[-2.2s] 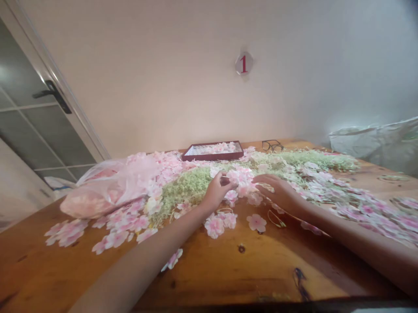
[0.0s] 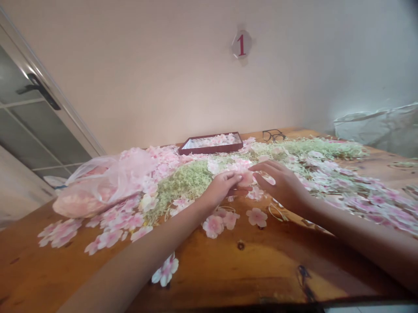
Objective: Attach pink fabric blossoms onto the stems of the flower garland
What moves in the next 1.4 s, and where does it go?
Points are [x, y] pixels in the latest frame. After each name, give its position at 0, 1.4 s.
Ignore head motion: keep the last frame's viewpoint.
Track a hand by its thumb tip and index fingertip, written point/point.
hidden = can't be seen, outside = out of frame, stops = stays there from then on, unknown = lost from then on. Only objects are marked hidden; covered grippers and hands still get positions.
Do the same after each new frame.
right hand: [256, 176]/[251, 171] [250, 186]/[248, 187]

